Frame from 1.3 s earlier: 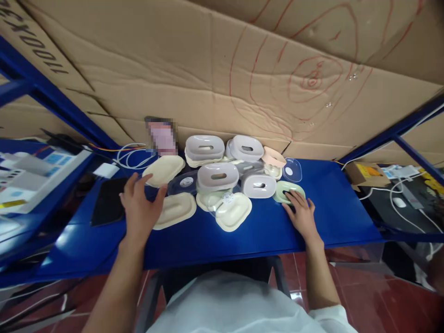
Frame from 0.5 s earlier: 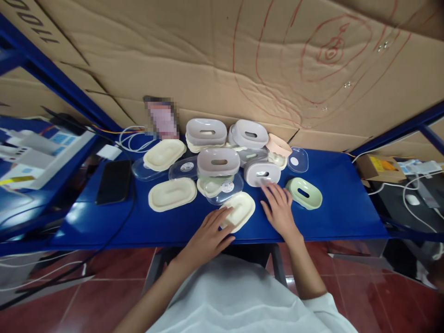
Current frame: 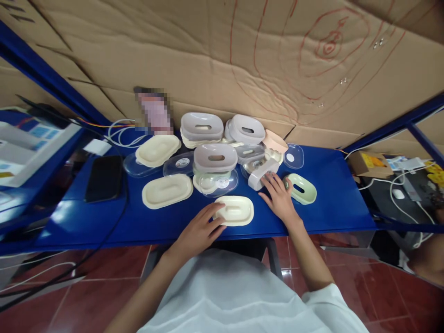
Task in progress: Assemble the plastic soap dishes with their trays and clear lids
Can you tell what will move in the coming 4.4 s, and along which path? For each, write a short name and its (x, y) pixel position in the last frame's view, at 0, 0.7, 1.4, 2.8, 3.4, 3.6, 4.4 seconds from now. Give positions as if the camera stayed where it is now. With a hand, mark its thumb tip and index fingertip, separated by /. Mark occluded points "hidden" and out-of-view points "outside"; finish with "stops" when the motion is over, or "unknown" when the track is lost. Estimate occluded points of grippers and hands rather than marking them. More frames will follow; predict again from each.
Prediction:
lilac slotted soap dish: (264, 173) (231, 210) (200, 219) (228, 212) (224, 209) (226, 210) (240, 207)
clear lid with sticker: (221, 184) (221, 184) (229, 185) (228, 209) (225, 205) (227, 207) (240, 204)
left hand: (223, 225)/(225, 222) (223, 229)/(230, 213) (193, 235)/(201, 224) (220, 227)/(225, 210) (217, 224)/(220, 207) (217, 226)/(222, 209) (234, 224)/(238, 202)
right hand: (261, 192)/(261, 178) (230, 229)/(225, 219) (237, 202)/(231, 187) (241, 228)/(235, 215) (239, 223)/(229, 210) (241, 225)/(232, 212) (245, 222)/(245, 202)

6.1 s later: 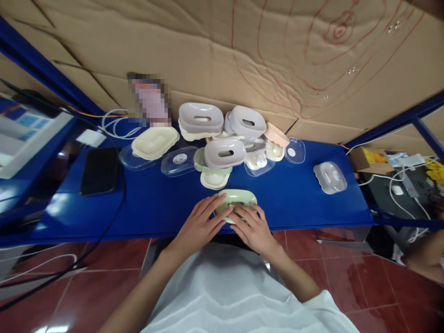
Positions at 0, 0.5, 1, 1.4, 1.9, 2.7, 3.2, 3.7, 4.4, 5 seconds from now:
green slotted soap dish: (236, 203) (235, 206) (230, 208) (236, 208) (251, 200) (302, 176) stops
clear lid with sticker: (259, 166) (259, 166) (273, 196) (237, 205) (252, 197) (303, 173) stops
lilac slotted soap dish: (225, 153) (225, 153) (225, 153) (225, 153) (225, 153) (240, 169) (251, 194) (237, 176) (231, 206) (205, 212)
cream oval tray: (214, 179) (214, 179) (214, 179) (214, 179) (214, 179) (214, 179) (207, 182) (197, 220) hidden hidden
clear lid with sticker: (179, 161) (179, 161) (179, 161) (179, 161) (179, 161) (218, 210) (225, 208) (225, 208) (225, 208) (227, 179)
left hand: (222, 220)/(233, 208) (225, 220)/(231, 212) (219, 223)/(226, 213) (230, 222)/(232, 197) (218, 212)/(220, 191) (208, 227)/(217, 216) (208, 200)/(209, 187) (182, 239)/(182, 239) (217, 225)/(219, 213) (195, 230)/(196, 219)
right hand: (236, 223)/(227, 212) (256, 202)/(248, 188) (275, 211)/(276, 195) (240, 223)/(235, 210) (254, 215)/(253, 203) (248, 185)/(244, 177) (241, 211)/(248, 194) (233, 190)/(232, 176) (239, 222)/(230, 215) (234, 205)/(226, 191)

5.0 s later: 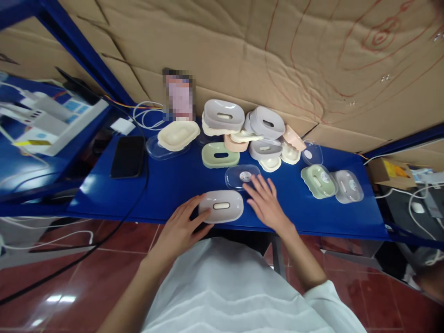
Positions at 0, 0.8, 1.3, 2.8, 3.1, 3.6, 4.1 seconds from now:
lilac slotted soap dish: (221, 206) (250, 200) (254, 200) (320, 182) stops
clear lid with sticker: (243, 177) (249, 199) (253, 198) (321, 180) stops
green slotted soap dish: (221, 154) (221, 154) (221, 154) (233, 189) (238, 194) (238, 189) (253, 191)
cream oval tray: (270, 164) (270, 164) (270, 164) (270, 173) (262, 186) (247, 204) (252, 206)
left hand: (209, 223)/(211, 212) (236, 215)/(239, 195) (236, 214)/(240, 194) (220, 206)/(225, 202) (224, 211)/(229, 207) (224, 206)/(230, 201) (241, 203)/(244, 196)
right hand: (247, 203)/(241, 189) (260, 216)/(252, 205) (261, 217)/(253, 206) (271, 184)/(270, 181) (275, 199)/(269, 191) (249, 211)/(248, 198) (250, 214)/(252, 195)

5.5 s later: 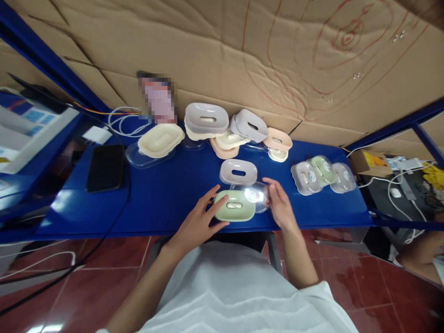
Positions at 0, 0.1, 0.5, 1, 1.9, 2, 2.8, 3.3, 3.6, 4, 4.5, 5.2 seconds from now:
green slotted soap dish: (234, 205) (236, 206) (231, 205) (252, 198) (303, 149) stops
clear lid with sticker: (251, 196) (243, 197) (233, 202) (254, 195) (304, 147) stops
lilac slotted soap dish: (238, 172) (238, 172) (238, 172) (238, 172) (232, 193) (232, 194) (195, 181) (183, 185) (183, 185) (185, 186) (242, 213) (170, 172)
peach slotted soap dish: (278, 140) (278, 140) (278, 140) (278, 140) (276, 138) (276, 139) (242, 173) (246, 182) (251, 190) (254, 185) (234, 177) (237, 175)
cream oval tray: (278, 154) (278, 154) (278, 154) (278, 154) (278, 154) (278, 154) (274, 164) (259, 198) hidden hidden hidden hidden
clear lid with sticker: hidden hidden hidden hidden hidden hidden (274, 156) (274, 156) (274, 156) (274, 156) (276, 171) (273, 173)
left hand: (226, 220)/(228, 198) (226, 220)/(232, 201) (224, 220)/(222, 208) (226, 216)/(226, 190) (221, 209)/(222, 207) (221, 209)/(223, 206) (224, 200)/(233, 185) (242, 196)/(244, 192) (244, 203)/(250, 199) (195, 200)/(197, 184) (234, 228)/(243, 221) (221, 197)/(232, 187)
right hand: (272, 186)/(263, 179) (261, 191)/(256, 180) (235, 225)/(228, 205) (256, 215)/(254, 194) (280, 149)/(278, 140) (280, 149)/(277, 144) (269, 175)/(269, 170) (263, 207)/(257, 198) (254, 209)/(253, 194) (258, 206)/(253, 193) (268, 184)/(275, 175) (272, 185)/(275, 172)

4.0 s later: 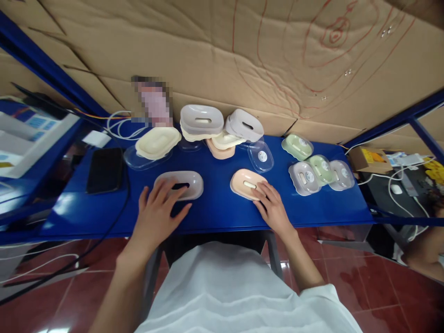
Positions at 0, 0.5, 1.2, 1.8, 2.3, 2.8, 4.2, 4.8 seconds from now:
lilac slotted soap dish: (180, 186) (237, 212) (164, 172) stops
peach slotted soap dish: (248, 184) (229, 176) (231, 175) (238, 197) (243, 197) (244, 193) (277, 153) (277, 153)
clear lid with sticker: (261, 156) (268, 170) (266, 172) (237, 194) (242, 194) (244, 190) (279, 151) (279, 151)
lilac slotted soap dish: (247, 125) (247, 125) (247, 125) (247, 125) (247, 125) (247, 125) (247, 125) (242, 170)
cream oval tray: (228, 140) (228, 140) (228, 140) (228, 140) (228, 140) (228, 140) (222, 138) (204, 194)
left hand: (190, 200)/(191, 184) (229, 227)/(238, 220) (216, 197)/(227, 186) (226, 207)/(233, 195) (233, 208)/(242, 196) (226, 208)/(237, 198) (223, 212)/(234, 201) (194, 211)/(202, 205)
right hand: (254, 205)/(248, 192) (263, 183)/(271, 174) (268, 183)/(270, 171) (241, 215)/(233, 203) (250, 211)/(251, 198) (253, 207)/(249, 194) (233, 142)/(224, 140) (247, 185)/(243, 174)

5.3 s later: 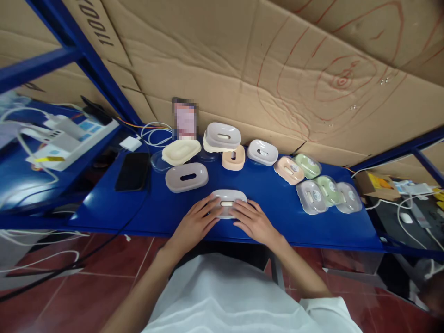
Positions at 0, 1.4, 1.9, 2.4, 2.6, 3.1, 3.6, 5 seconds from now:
lilac slotted soap dish: (228, 203) (238, 208) (240, 207) (238, 208) (238, 208) (290, 169) (295, 162) (295, 162)
lilac slotted soap dish: (263, 152) (263, 152) (263, 152) (263, 152) (263, 152) (263, 152) (232, 159) (223, 187)
clear lid with sticker: hidden (261, 158) (241, 203) (239, 206) (240, 206) (291, 166) (296, 159) (296, 159)
cream oval tray: hidden (210, 146) (210, 146) (210, 146) (210, 146) (210, 146) (210, 146) (216, 136)
left hand: (217, 218)/(226, 210) (231, 221)/(235, 215) (230, 221)/(229, 193) (230, 221)/(228, 199) (230, 221)/(228, 198) (229, 217)/(231, 197) (227, 179)/(233, 164) (218, 204)/(222, 193)
right hand: (236, 220)/(227, 211) (258, 171)/(266, 156) (253, 221)/(246, 207) (246, 224)/(237, 213) (247, 223)/(237, 212) (290, 184)/(295, 171) (253, 169)/(250, 156) (222, 150)/(225, 148)

